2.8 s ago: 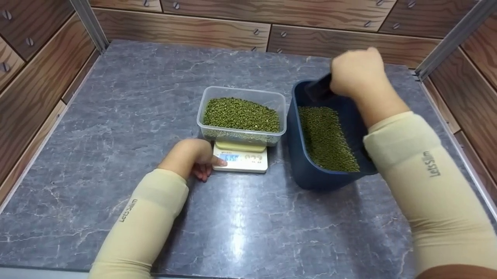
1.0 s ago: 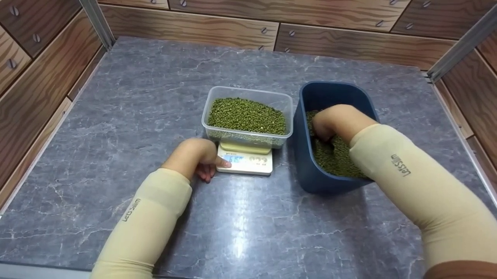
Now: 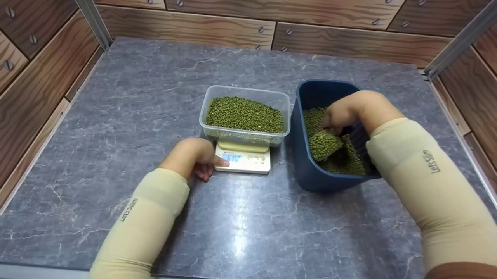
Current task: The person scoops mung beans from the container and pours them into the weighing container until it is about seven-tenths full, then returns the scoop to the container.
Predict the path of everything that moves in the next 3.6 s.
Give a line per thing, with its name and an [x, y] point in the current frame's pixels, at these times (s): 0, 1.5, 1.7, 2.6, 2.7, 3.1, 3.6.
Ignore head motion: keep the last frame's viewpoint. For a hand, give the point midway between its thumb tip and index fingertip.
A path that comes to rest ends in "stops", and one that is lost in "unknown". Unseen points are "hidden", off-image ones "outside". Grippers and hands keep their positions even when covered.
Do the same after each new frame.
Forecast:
black plastic scoop: [327, 143] [352, 109] [352, 109] [350, 106] [345, 104] [312, 98] [292, 97]
right hand: [344, 132] [371, 111] [371, 110] [367, 107] [362, 104] [332, 98] [316, 99]

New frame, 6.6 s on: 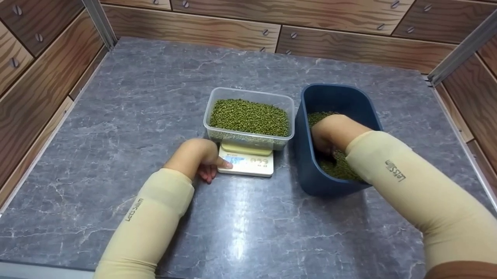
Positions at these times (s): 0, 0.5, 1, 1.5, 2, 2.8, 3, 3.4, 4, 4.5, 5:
black plastic scoop: hidden [328, 161] [328, 154] [335, 140] [345, 125] [354, 112] [354, 113] [356, 112] [323, 100] [285, 102] [250, 106]

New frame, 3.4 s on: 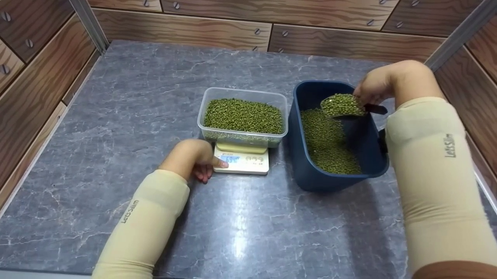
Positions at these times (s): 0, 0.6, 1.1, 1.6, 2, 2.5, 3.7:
black plastic scoop: [348, 107] [315, 96] [278, 100] [243, 104] [238, 100] [250, 94] [318, 150]
right hand: [364, 109] [334, 100] [302, 101] [268, 99] [257, 96] [275, 89] [325, 139]

